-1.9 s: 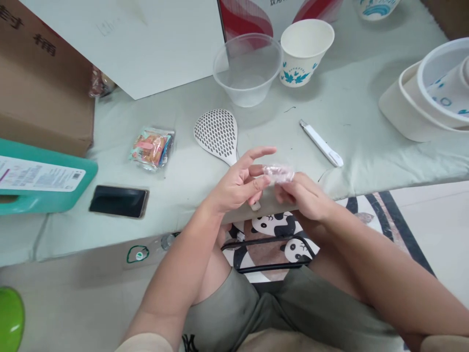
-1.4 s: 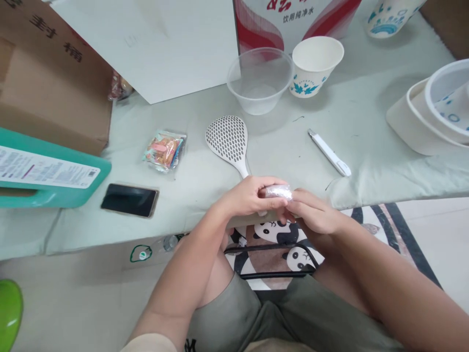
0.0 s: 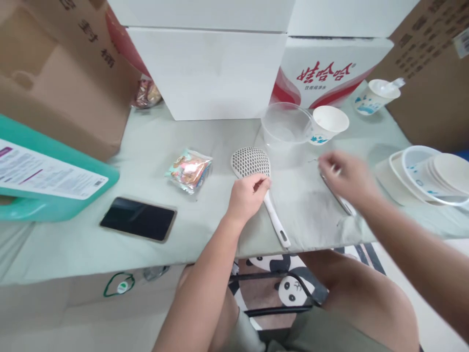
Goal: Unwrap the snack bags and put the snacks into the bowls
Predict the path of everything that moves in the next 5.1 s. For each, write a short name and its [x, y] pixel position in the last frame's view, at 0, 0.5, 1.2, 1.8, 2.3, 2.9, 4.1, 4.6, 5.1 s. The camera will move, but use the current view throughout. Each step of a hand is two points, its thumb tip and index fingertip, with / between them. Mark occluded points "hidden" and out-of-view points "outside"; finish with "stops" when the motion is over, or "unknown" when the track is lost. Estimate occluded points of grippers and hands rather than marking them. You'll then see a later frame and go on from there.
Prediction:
bunch of colorful snack packets: [190, 170] [197, 166] [234, 162] [257, 180] [257, 178] [258, 177] [280, 188] [292, 211] [299, 229]
clear plastic wrap sheet: [191, 171] [198, 166] [237, 159] [259, 179] [260, 178] [261, 177] [282, 188] [295, 213] [310, 227]
white utility knife: [341, 198] [341, 198] [334, 193] [318, 214] [279, 231] [262, 237] [327, 203] [330, 205] [334, 207]
left hand: [269, 179]/[269, 187] [204, 176]/[197, 162] [209, 173]/[228, 168] [245, 189]/[242, 163] unknown
right hand: [317, 163]/[315, 164] [278, 223]/[277, 208] [325, 202]/[332, 190] [312, 221]/[311, 216] [269, 219]/[270, 231] [248, 227]/[254, 239] [325, 206]/[331, 197] [304, 217]/[306, 221] [334, 206]/[338, 211]

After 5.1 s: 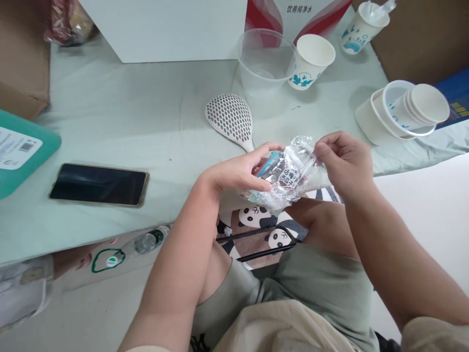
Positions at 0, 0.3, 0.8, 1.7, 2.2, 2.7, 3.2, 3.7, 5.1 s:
bunch of colorful snack packets: [281, 173] [269, 162] [262, 147] [267, 151] [256, 151] [261, 151] [271, 150] [266, 150] [253, 149]
clear plastic wrap sheet: [292, 170] [281, 146] [258, 163] [267, 156] [262, 140] [272, 146] [280, 149] [279, 150] [225, 146]
left hand: [272, 191]/[290, 152] [273, 159]/[272, 136] [262, 137]/[254, 124] [264, 147]/[262, 133] [256, 136]/[253, 135] [260, 136]/[247, 117] [270, 152]/[261, 112] [259, 154]/[259, 124] [189, 133]/[188, 151]
right hand: [315, 143]/[318, 149] [293, 175]/[299, 164] [276, 200]/[274, 210] [284, 176]/[287, 183] [254, 168]/[251, 169] [288, 139]/[274, 150] [300, 193]/[295, 173] [276, 162]/[273, 139] [262, 156]/[258, 147]

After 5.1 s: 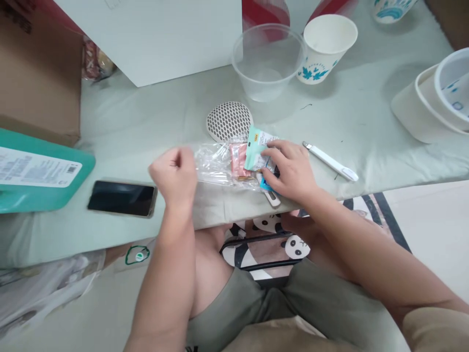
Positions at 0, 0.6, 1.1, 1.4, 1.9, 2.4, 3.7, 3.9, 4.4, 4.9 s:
bunch of colorful snack packets: [254, 159] [253, 156] [255, 156] [254, 159] [257, 160] [260, 157] [267, 146] [267, 140] [260, 149] [258, 149]
clear plastic wrap sheet: [216, 164] [225, 164] [221, 159] [215, 162] [218, 163] [223, 183] [247, 184] stops
left hand: [185, 151]/[184, 170] [214, 151]/[216, 136] [222, 181]/[233, 172] [221, 196]/[214, 205] [232, 169]/[231, 181] [242, 156]/[233, 141] [243, 146]/[242, 144] [237, 140]/[234, 140] [247, 146]/[243, 145] [234, 140]/[235, 141]
right hand: [264, 167]/[260, 156] [263, 167]/[259, 157] [263, 167]/[258, 157] [263, 167]/[259, 157] [273, 167]/[266, 153] [273, 191]/[268, 162] [295, 160]/[287, 134] [296, 153]/[298, 122] [262, 171]/[246, 148] [260, 173]/[252, 139]

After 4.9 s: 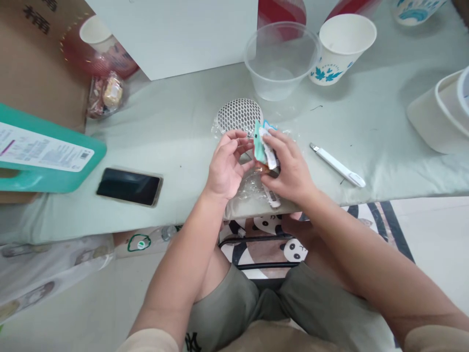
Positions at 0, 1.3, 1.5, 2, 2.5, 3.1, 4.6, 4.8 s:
bunch of colorful snack packets: [265, 147] [296, 138] [314, 129] [413, 14] [268, 59] [272, 68] stops
clear plastic wrap sheet: [251, 181] [251, 181] [247, 183] [250, 170] [244, 171] [225, 179] [238, 178] [235, 180]
left hand: [241, 136]/[242, 137] [267, 168]/[274, 157] [265, 169]/[270, 155] [266, 168]/[271, 156] [254, 162]/[260, 153] [223, 155]/[230, 145] [233, 163]/[236, 144] [232, 163]/[236, 144]
right hand: [264, 172]/[259, 137] [292, 144]/[300, 128] [324, 133]/[324, 126] [425, 1]/[419, 1] [267, 69]/[269, 54] [273, 155]/[278, 141] [248, 214]/[242, 217] [253, 224]/[247, 229]

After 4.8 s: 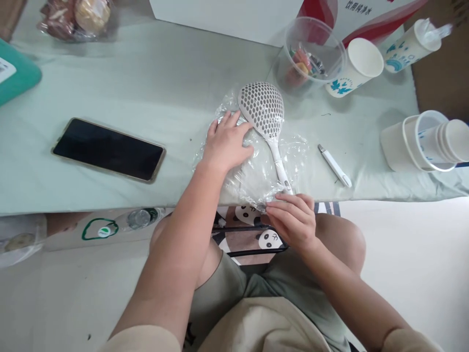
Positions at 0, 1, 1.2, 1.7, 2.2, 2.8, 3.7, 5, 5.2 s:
clear plastic wrap sheet: [253, 164] [252, 169] [254, 169] [258, 185] [285, 183] [284, 137] [273, 149] [279, 134] [284, 136]
left hand: [248, 147]/[253, 129] [250, 147]/[254, 126] [250, 149]/[254, 127] [257, 132]/[250, 114] unknown
right hand: [269, 208]/[265, 212] [284, 217]/[280, 220] [289, 223]/[284, 225] [316, 219]/[310, 221] [368, 176]/[384, 167] [333, 139]/[336, 126] [319, 148]/[313, 148] [310, 153]/[311, 149] [328, 146]/[325, 145]

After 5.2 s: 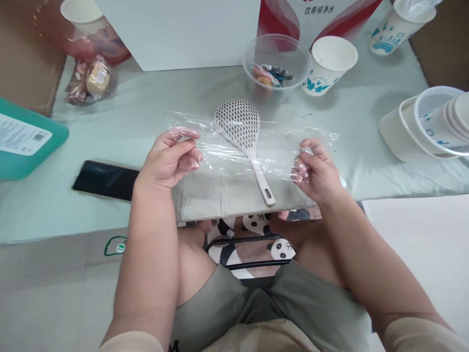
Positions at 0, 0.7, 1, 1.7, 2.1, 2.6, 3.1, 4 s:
clear plastic wrap sheet: [249, 150] [239, 155] [248, 154] [250, 157] [252, 151] [250, 150] [247, 157] [228, 194]
left hand: [199, 141]/[196, 138] [194, 145]/[184, 130] [200, 137]/[189, 126] [201, 125]/[203, 144] [197, 115]/[199, 141] [182, 115]/[194, 142] [194, 120]/[194, 132] [196, 122]/[190, 121]
right hand: [295, 153]/[300, 150] [278, 176]/[285, 155] [291, 164]/[296, 154] [304, 145]/[296, 157] [312, 140]/[299, 154] [317, 132]/[305, 150] [308, 163]/[290, 167] [248, 257]/[246, 267]

